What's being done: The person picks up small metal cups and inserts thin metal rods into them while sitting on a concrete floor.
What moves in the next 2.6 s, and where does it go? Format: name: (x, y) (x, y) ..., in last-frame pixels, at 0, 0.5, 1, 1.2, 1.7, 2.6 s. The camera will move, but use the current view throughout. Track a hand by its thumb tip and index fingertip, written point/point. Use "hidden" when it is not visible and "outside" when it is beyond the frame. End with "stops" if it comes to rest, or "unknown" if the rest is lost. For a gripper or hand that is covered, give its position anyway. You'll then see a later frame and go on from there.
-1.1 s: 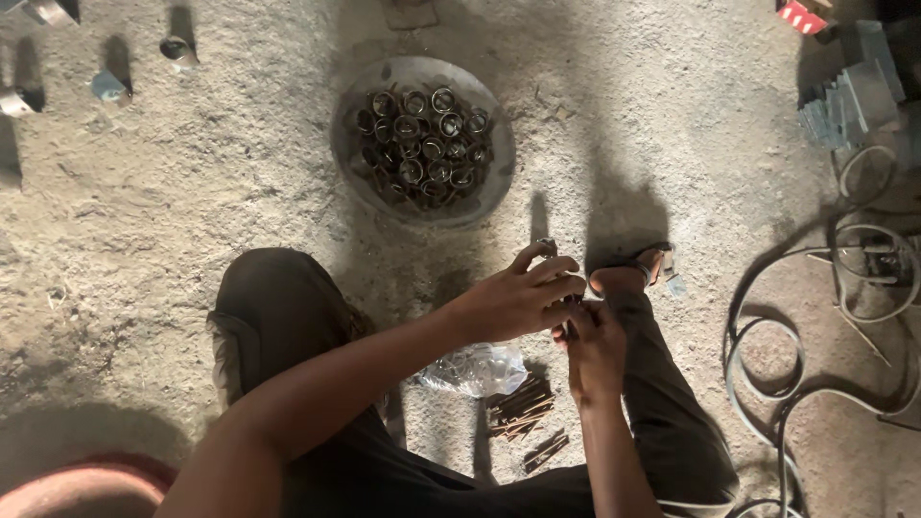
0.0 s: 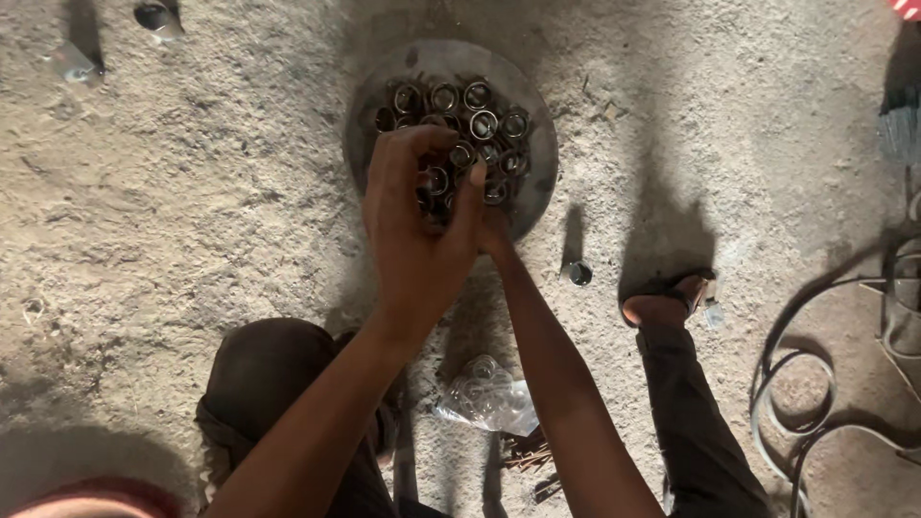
small metal cup: (578, 272) (578, 272) (578, 272) (571, 264) (575, 250) (568, 249)
left hand: (478, 168)/(452, 143) (489, 178)/(464, 150) (538, 218)/(527, 193) (556, 274)/(561, 241) (557, 268)/(559, 260) (554, 231)/(546, 230)
right hand: (458, 218)/(459, 219) (479, 210)/(482, 212) (589, 269)/(589, 279) (576, 267)/(569, 274) (574, 254)/(561, 272) (545, 395)/(543, 371)

